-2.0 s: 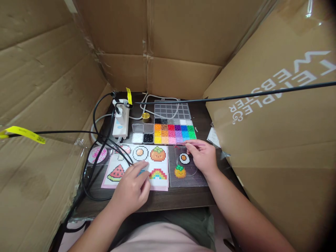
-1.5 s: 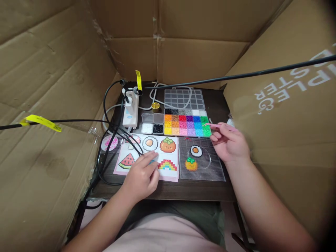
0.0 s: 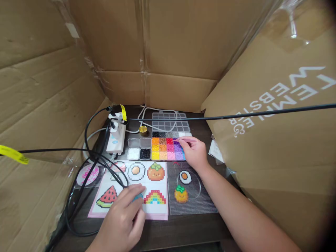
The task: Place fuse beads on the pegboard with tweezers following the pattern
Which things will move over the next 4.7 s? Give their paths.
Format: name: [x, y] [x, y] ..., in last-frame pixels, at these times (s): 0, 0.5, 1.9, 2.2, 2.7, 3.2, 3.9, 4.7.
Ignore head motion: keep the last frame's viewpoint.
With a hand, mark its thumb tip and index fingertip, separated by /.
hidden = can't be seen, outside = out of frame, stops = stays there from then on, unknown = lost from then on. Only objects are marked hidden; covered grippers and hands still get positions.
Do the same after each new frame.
pink tweezers: [184, 140] [183, 140] [183, 140] [188, 140] [208, 154] [198, 160] [190, 161] [189, 162]
right hand: [180, 139]/[177, 141] [179, 139]/[176, 141] [179, 139]/[176, 141] [181, 139]/[179, 139] [202, 152]/[197, 151] [192, 158]/[188, 158] [186, 161]/[183, 161] [183, 162]/[180, 163]

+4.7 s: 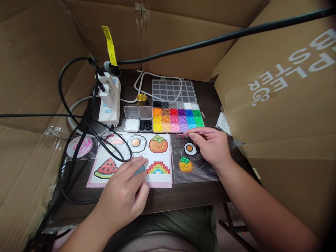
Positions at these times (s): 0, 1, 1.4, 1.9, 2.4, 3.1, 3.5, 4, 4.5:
pink tweezers: [196, 133] [209, 125] [213, 122] [211, 123] [210, 122] [210, 120] [205, 97] [180, 106] [179, 106]
right hand: [189, 132]/[186, 134] [200, 124]/[198, 124] [205, 121]/[203, 122] [203, 121]/[203, 122] [202, 121]/[201, 123] [202, 118]/[199, 121] [194, 99]/[191, 100] [174, 105]/[170, 107] [173, 106]/[170, 109]

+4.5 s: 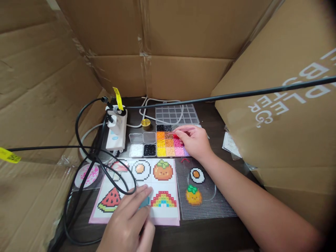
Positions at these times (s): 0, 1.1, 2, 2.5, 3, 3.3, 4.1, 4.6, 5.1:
pink tweezers: [181, 131] [182, 131] [181, 131] [196, 131] [205, 150] [210, 160] [202, 161] stops
right hand: [176, 131]/[173, 134] [175, 130]/[172, 134] [176, 131]/[172, 134] [188, 129]/[184, 131] unknown

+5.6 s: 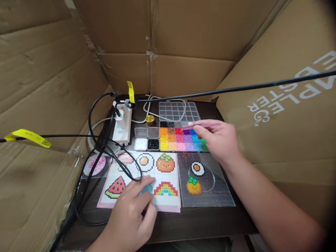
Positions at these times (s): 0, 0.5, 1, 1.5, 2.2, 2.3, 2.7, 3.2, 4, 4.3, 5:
pink tweezers: [200, 125] [184, 127] [186, 128] [182, 128] [182, 129] [182, 129] [183, 129] [187, 126] [206, 153] stops
right hand: [193, 127]/[190, 127] [179, 126]/[177, 127] [180, 126]/[178, 128] [178, 126]/[175, 129] [177, 127]/[175, 129] [177, 127]/[175, 129] [177, 127]/[175, 129] [180, 125]/[178, 127] [199, 152]/[196, 153] stops

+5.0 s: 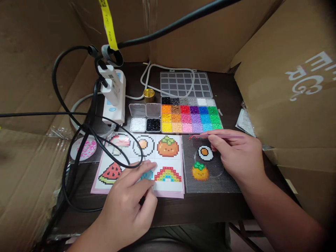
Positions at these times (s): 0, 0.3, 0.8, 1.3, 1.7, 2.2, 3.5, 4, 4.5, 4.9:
pink tweezers: [216, 137] [216, 137] [216, 136] [215, 136] [215, 137] [218, 135] [189, 104] [190, 103] [208, 96] [253, 127]
left hand: [148, 184]/[156, 187] [148, 185]/[157, 186] [148, 186]/[157, 186] [148, 186]/[157, 186] [148, 186]/[156, 187] [147, 186]/[156, 188] [144, 180]/[155, 178] stops
right hand: [208, 134]/[204, 134] [208, 134]/[203, 135] [207, 134]/[203, 135] [207, 134]/[202, 136] [207, 134]/[202, 136] [210, 134]/[205, 135] [184, 103]/[179, 106] [182, 102]/[180, 105] [197, 95]/[193, 98] [236, 123]/[231, 123]

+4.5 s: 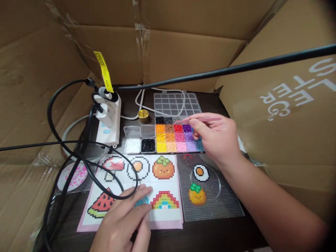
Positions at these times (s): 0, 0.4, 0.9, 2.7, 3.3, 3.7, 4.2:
pink tweezers: [198, 120] [240, 151] [211, 156] hidden [208, 123] [192, 127] [189, 127]
right hand: [188, 119]/[185, 121] [225, 147]/[221, 147] [203, 155]/[198, 156] unknown

